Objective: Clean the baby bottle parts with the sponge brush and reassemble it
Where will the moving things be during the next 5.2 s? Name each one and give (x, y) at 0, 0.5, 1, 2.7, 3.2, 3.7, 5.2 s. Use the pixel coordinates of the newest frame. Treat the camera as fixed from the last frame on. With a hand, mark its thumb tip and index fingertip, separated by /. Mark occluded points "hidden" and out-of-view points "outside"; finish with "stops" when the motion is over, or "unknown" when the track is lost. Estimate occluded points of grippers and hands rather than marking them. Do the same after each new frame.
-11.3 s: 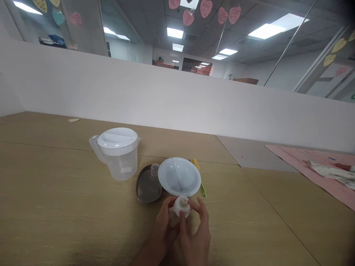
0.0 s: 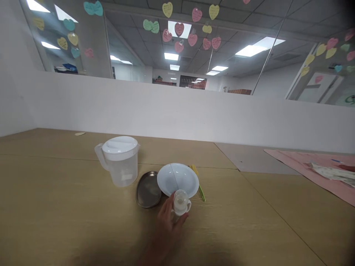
clear baby bottle with white handles: (180, 208) (182, 211) (181, 218) (177, 218) (179, 218) (182, 219) (174, 217)
white bottle collar ring: (180, 204) (182, 206) (181, 212) hidden hidden (183, 213) (176, 206)
clear silicone nipple: (180, 199) (182, 200) (181, 206) hidden hidden hidden hidden
clear plastic bottle cap: (180, 197) (182, 199) (181, 206) (176, 199) (179, 196) (182, 192) (169, 175)
left hand: (183, 213)/(176, 194) (184, 215)/(178, 194) (186, 220)/(176, 197) (185, 224)/(179, 200) unknown

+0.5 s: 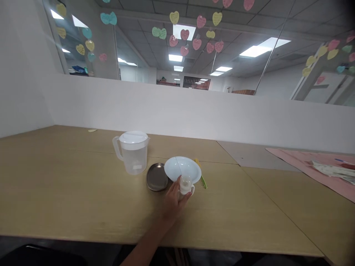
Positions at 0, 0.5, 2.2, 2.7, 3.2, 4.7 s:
clear baby bottle with white handles: (186, 190) (185, 195) (182, 196) (184, 197) (186, 199) (180, 195)
white bottle collar ring: (186, 186) (185, 191) hidden hidden (186, 195) (181, 185)
clear plastic bottle cap: (186, 180) (185, 185) (181, 181) (184, 178) (186, 175) (175, 161)
left hand: (188, 193)/(182, 177) (190, 197)/(181, 179) (188, 200)/(184, 182) unknown

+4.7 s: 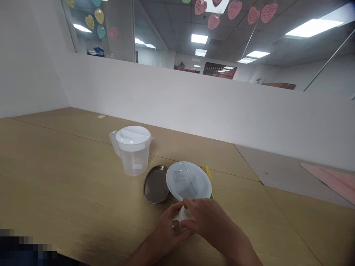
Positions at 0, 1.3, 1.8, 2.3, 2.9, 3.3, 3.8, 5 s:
clear baby bottle with white handles: (180, 223) hidden hidden (171, 254) (183, 220) (183, 213) (183, 217) (181, 216)
white bottle collar ring: (184, 215) (181, 249) hidden hidden (188, 211) (197, 194) (215, 184) (233, 186)
clear silicone nipple: hidden hidden hidden hidden hidden (202, 193) (220, 176) (237, 179)
right hand: (183, 221)/(186, 215) (193, 251)/(193, 264) unknown

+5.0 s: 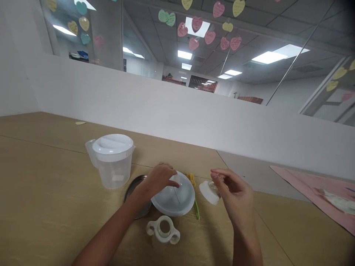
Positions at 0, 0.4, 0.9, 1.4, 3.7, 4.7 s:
white bottle collar ring: (210, 193) (192, 186) (186, 180) (178, 176) hidden (161, 189)
clear silicone nipple: (213, 185) (193, 179) (188, 174) (178, 170) hidden (173, 194)
clear plastic bottle cap: hidden (162, 182) hidden hidden hidden (170, 181)
left hand: (182, 187)/(177, 180) (170, 179)/(168, 176) (182, 185)/(184, 174) (177, 183)/(184, 167) unknown
right hand: (213, 174)/(211, 174) (195, 168)/(193, 170) (191, 164)/(190, 167) (170, 170)/(175, 156) (187, 184)/(183, 176) (191, 181)/(187, 176)

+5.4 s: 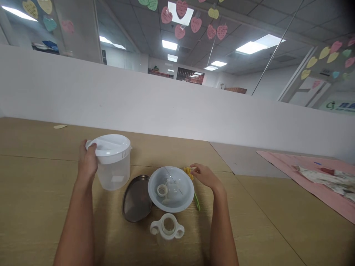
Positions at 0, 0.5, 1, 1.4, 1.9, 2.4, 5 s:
translucent pitcher with white lid: (121, 153) (131, 148) (153, 156) (149, 156) (147, 155) (157, 184) (109, 170)
right hand: (193, 172)/(188, 170) (190, 172)/(186, 170) (181, 160)/(179, 164) (184, 160)/(183, 165) (186, 160)/(184, 164) (197, 159)/(195, 164) (196, 212)/(188, 209)

